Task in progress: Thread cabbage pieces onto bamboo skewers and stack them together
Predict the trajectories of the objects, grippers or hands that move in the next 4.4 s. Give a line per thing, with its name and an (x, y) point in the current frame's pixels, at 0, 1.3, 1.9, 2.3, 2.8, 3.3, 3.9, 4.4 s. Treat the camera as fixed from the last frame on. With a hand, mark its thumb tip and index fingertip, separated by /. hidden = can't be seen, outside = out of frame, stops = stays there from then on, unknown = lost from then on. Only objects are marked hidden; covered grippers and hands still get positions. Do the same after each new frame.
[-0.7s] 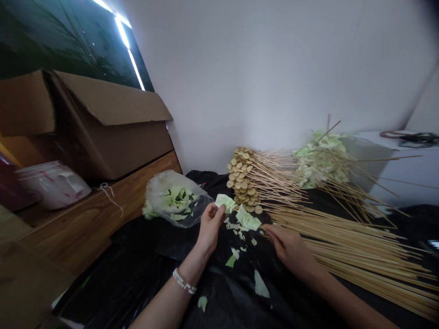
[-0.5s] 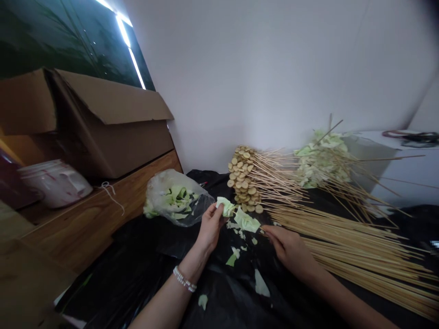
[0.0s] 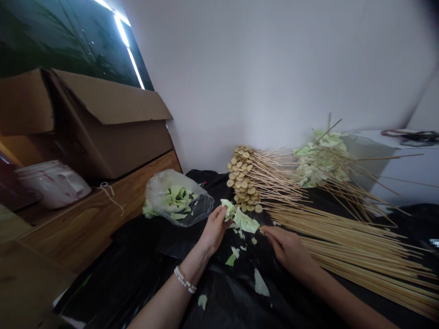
bamboo skewer with cabbage: (248, 222) (252, 214) (248, 222) (248, 222) (253, 215) (253, 216) (252, 217) (248, 223)
pale cabbage leaf piece: (228, 208) (240, 203) (234, 212) (236, 212) (242, 206) (242, 207) (240, 208) (235, 214)
small green cabbage piece: (230, 260) (230, 260) (230, 260) (230, 260) (230, 260) (228, 239) (226, 218) (226, 212)
left hand: (229, 207)/(233, 205) (230, 215)/(233, 214) (227, 209)/(226, 207) (232, 213)/(231, 210) (242, 242)/(235, 239) (232, 257)/(236, 252) (231, 214)/(227, 214) (227, 210)/(224, 209)
right hand: (268, 235)/(257, 233) (273, 229)/(264, 225) (270, 234)/(260, 231) (269, 234)/(259, 232) (274, 228)/(265, 225) (273, 229)/(265, 227) (272, 230)/(264, 228) (268, 234)/(259, 233)

